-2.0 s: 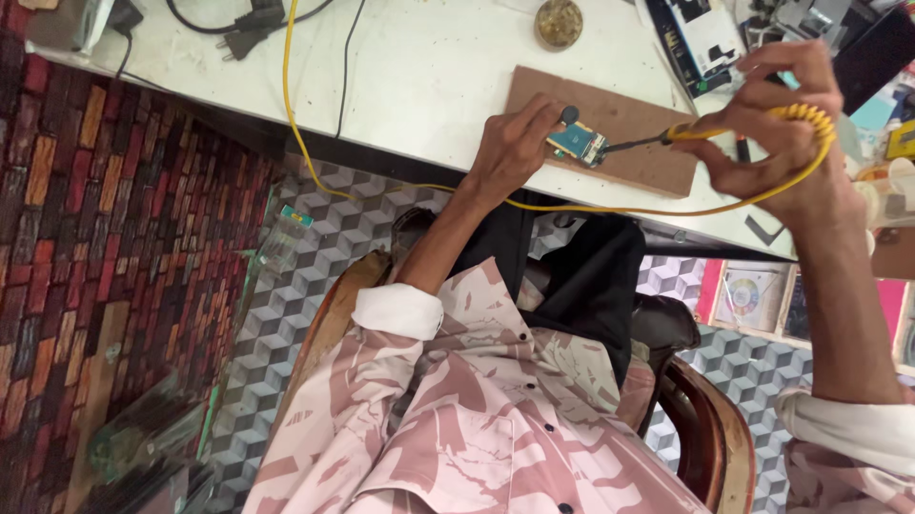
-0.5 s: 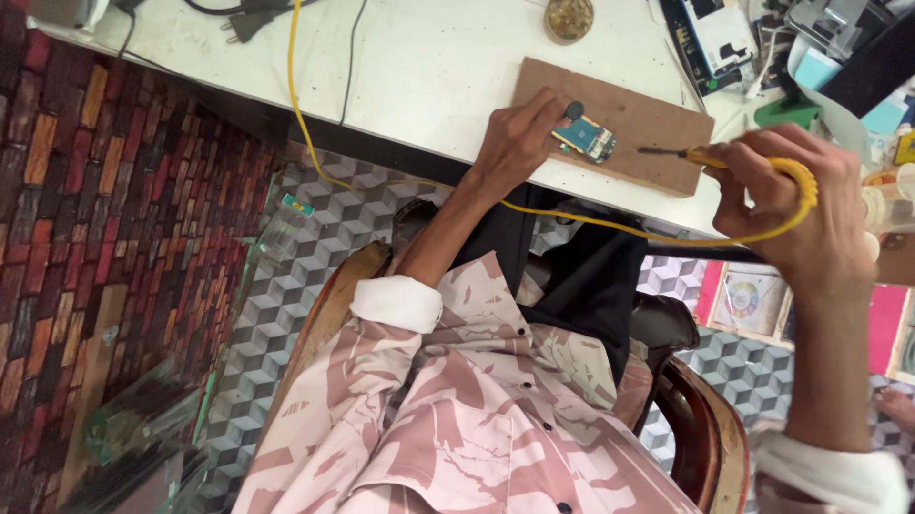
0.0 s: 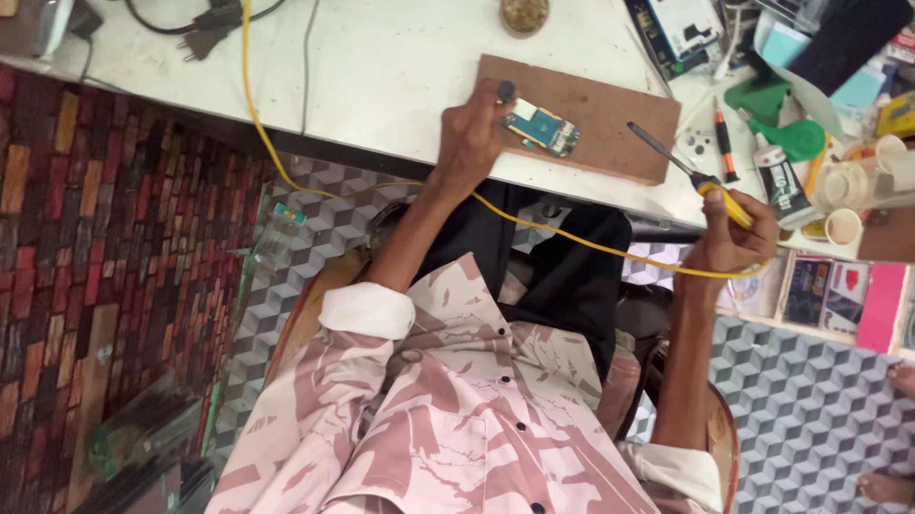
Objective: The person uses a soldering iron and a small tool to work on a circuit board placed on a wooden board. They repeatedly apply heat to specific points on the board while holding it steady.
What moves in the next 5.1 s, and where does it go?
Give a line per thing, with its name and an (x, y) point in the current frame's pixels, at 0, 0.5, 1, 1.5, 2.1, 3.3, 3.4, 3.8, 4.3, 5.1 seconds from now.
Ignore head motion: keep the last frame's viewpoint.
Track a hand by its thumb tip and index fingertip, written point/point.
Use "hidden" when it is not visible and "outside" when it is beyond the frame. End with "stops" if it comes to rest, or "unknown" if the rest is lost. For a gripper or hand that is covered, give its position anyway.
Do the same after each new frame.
yellow soldering iron: (705, 184) (672, 175) (674, 184) (677, 176) (661, 166) (684, 136) (686, 130) (678, 136) (675, 156) (665, 163)
black and green precision screwdriver: (505, 94) (504, 104) (496, 105) (491, 108) (505, 102) (529, 113) (529, 109) (528, 109) (518, 98) (489, 95)
left hand: (502, 98)/(509, 88) (501, 106)/(509, 94) (491, 114)/(506, 100) (493, 114)/(503, 102) (506, 107)/(509, 97) (526, 113)/(522, 101) (523, 109)/(523, 101) (522, 108)/(521, 100) (515, 104)/(512, 92) (493, 99)/(496, 92)
right hand: (719, 192)/(735, 195) (679, 182)/(704, 183) (684, 189)/(703, 190) (694, 183)/(709, 194) (676, 165)/(690, 185) (702, 127)/(722, 146) (704, 122)/(726, 146) (694, 129)/(717, 151) (693, 151)/(714, 161) (680, 168)/(709, 170)

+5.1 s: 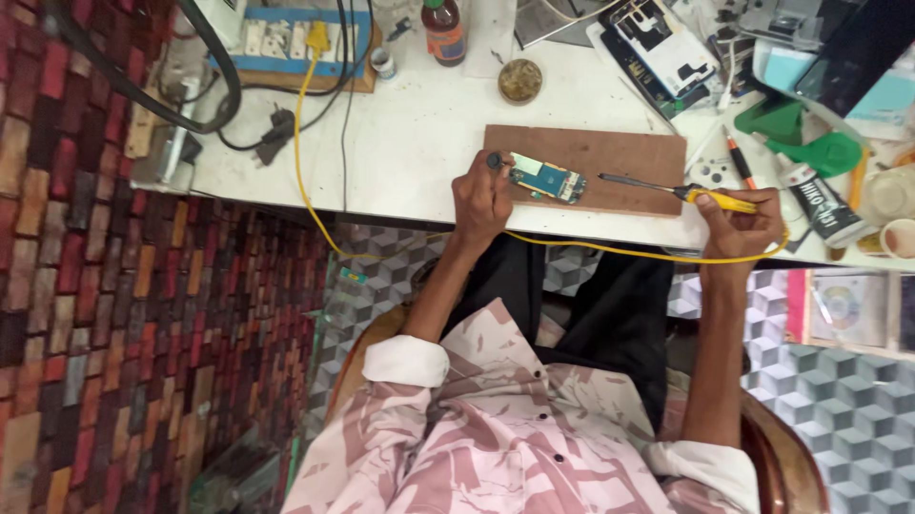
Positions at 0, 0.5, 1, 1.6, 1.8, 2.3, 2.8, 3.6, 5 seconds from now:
yellow soldering iron: (686, 193) (701, 192) (717, 178) (744, 186) (736, 193) (750, 180) (726, 183) (759, 180) (763, 168)
black and green precision screwdriver: (497, 161) (501, 151) (496, 145) (456, 184) (494, 192) (509, 167) (452, 154) (487, 153) (486, 179)
left hand: (502, 164)/(504, 158) (503, 155)/(507, 145) (497, 151)/(504, 141) (456, 185)/(464, 179) (495, 194)/(504, 186) (510, 174)/(517, 168) (453, 157)/(460, 147) (490, 157)/(500, 150) (496, 183)/(486, 177)
right hand: (703, 196)/(735, 194) (715, 194)/(749, 193) (736, 182)/(759, 188) (770, 186)/(785, 203) (761, 191)/(776, 202) (763, 191)/(771, 201) (748, 185)/(758, 195) (784, 182)/(792, 188) (788, 174)/(792, 180)

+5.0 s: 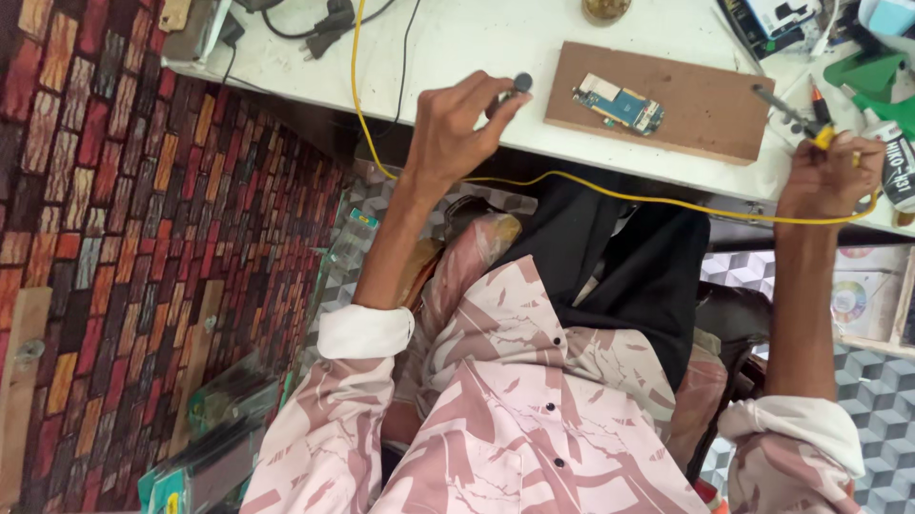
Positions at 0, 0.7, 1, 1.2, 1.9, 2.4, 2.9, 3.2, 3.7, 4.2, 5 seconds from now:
yellow soldering iron: (819, 133) (825, 144) (807, 156) (787, 158) (806, 165) (779, 142) (798, 153) (813, 154) (802, 157) (813, 152) (803, 157)
black and green precision screwdriver: (512, 91) (421, 69) (365, 72) (350, 81) outside (501, 61) (548, 56) (574, 89) (598, 125) (543, 108) (561, 72)
blue phone circuit board: (618, 106) (618, 106) (618, 106) (618, 106) (618, 106) (618, 106) (618, 106) (618, 106) (623, 126) (619, 120) (616, 111)
left hand: (522, 97)/(512, 88) (426, 64)/(421, 69) (365, 71)/(373, 61) (343, 79)/(352, 69) outside (501, 52)/(510, 55) (545, 48)/(556, 45) (571, 91)/(585, 83) (594, 128)/(609, 117) (537, 106)/(548, 98) (553, 73)/(564, 69)
right hand: (847, 142)/(849, 150) (850, 150)/(844, 159) (828, 168)/(829, 169) (810, 167)/(813, 174) (797, 149)/(815, 157) (800, 145)/(814, 154) (827, 157)/(835, 164) (816, 166)/(844, 166) (808, 169)/(836, 168) (822, 164)/(848, 166) (827, 174)/(832, 178)

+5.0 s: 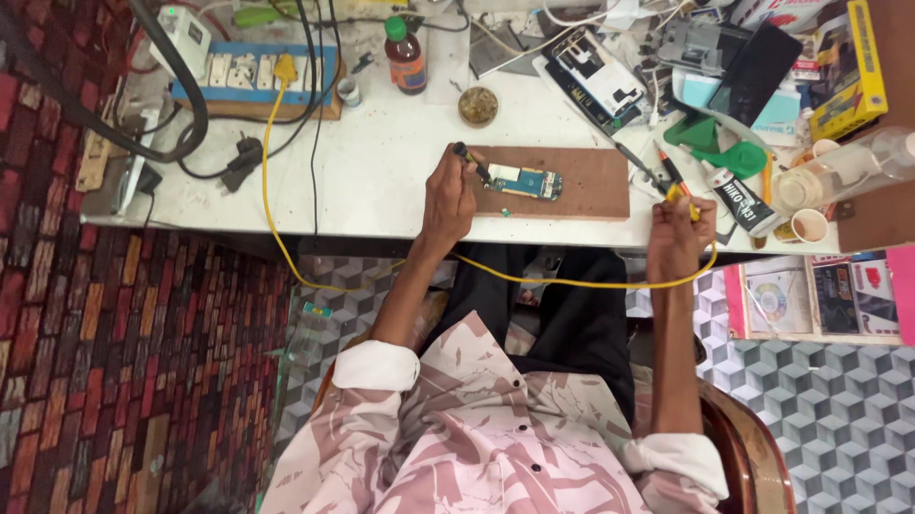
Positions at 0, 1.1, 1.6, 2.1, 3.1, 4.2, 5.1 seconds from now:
yellow soldering iron: (669, 191) (646, 188) (634, 197) (638, 196) (638, 194) (621, 165) (636, 191)
black and green precision screwdriver: (472, 160) (494, 155) (473, 147) (474, 151) (479, 157) stops
left hand: (466, 162)/(473, 158) (491, 162)/(493, 149) (472, 146)/(479, 144) (472, 153)/(480, 147) (484, 163)/(485, 154) (480, 166)/(486, 162) (476, 163)/(484, 155)
right hand: (688, 201)/(694, 203) (659, 193)/(681, 201) (646, 197)/(677, 201) (647, 197)/(677, 204) (644, 194)/(682, 199) (634, 172)/(654, 153) (640, 187)/(667, 192)

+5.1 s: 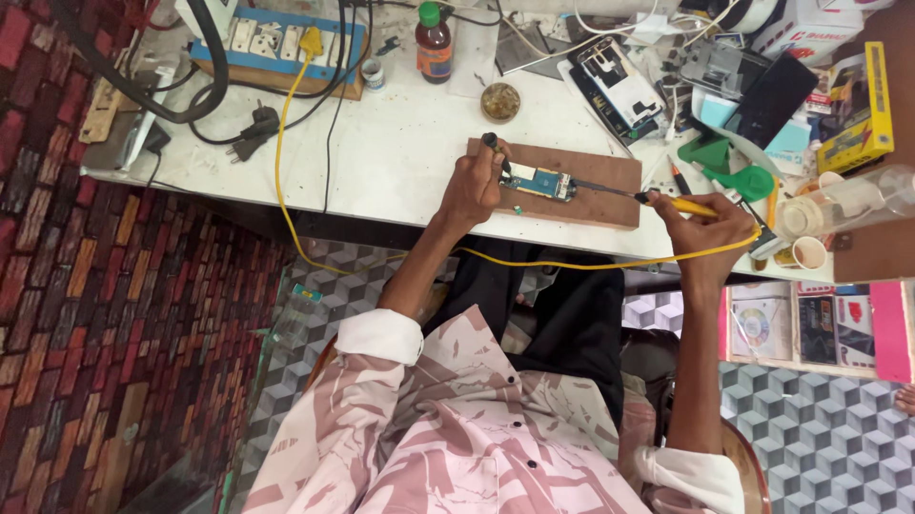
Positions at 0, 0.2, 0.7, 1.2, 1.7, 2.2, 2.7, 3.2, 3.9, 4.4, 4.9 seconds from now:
yellow soldering iron: (650, 198) (662, 198) (677, 212) (649, 214) (635, 208) (629, 215) (596, 243) (630, 221) (692, 244) (676, 232) (669, 220)
left hand: (495, 154)/(504, 148) (492, 159)/(500, 143) (489, 164)/(499, 149) (485, 169)/(488, 128) (488, 160)/(493, 136) (495, 155)/(499, 139) (496, 159)/(496, 134) (493, 161)/(499, 139) (492, 170)/(503, 152) (488, 167)/(500, 159) (491, 161)/(499, 161)
right hand: (656, 195)/(681, 202) (671, 194)/(695, 204) (691, 217)/(710, 217) (658, 225)/(678, 222) (641, 219)/(661, 217) (632, 226)/(649, 225) (613, 268)/(598, 264) (632, 233)/(648, 230) (691, 255)/(717, 258) (679, 248)/(731, 230) (679, 241)/(739, 225)

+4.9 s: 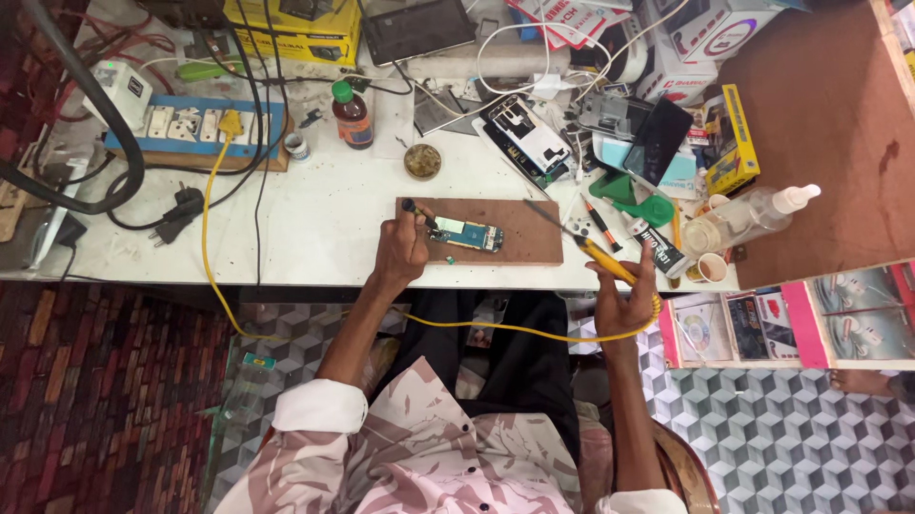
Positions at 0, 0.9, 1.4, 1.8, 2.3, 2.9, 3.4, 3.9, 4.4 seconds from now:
yellow soldering iron: (588, 247) (570, 251) (574, 245) (577, 233) (595, 229) (614, 245) (621, 259) (564, 223) (578, 206)
black and green precision screwdriver: (419, 214) (423, 208) (425, 209) (425, 209) (422, 208) (423, 210) (420, 212) (424, 235) (442, 252)
left hand: (419, 213)/(427, 212) (424, 215)/(428, 206) (421, 219)/(421, 193) (420, 222)/(416, 190) (418, 219)/(422, 203) (423, 217)/(419, 200) (419, 214)/(426, 210) (421, 241)/(426, 228) (428, 256)/(437, 236)
right hand: (600, 264)/(646, 244) (587, 247)/(597, 269) (589, 238)/(613, 262) (587, 225)/(624, 243) (613, 223)/(627, 250) (624, 254)/(615, 268) (632, 266)/(624, 277) (585, 219)/(587, 244) (593, 216)/(597, 234)

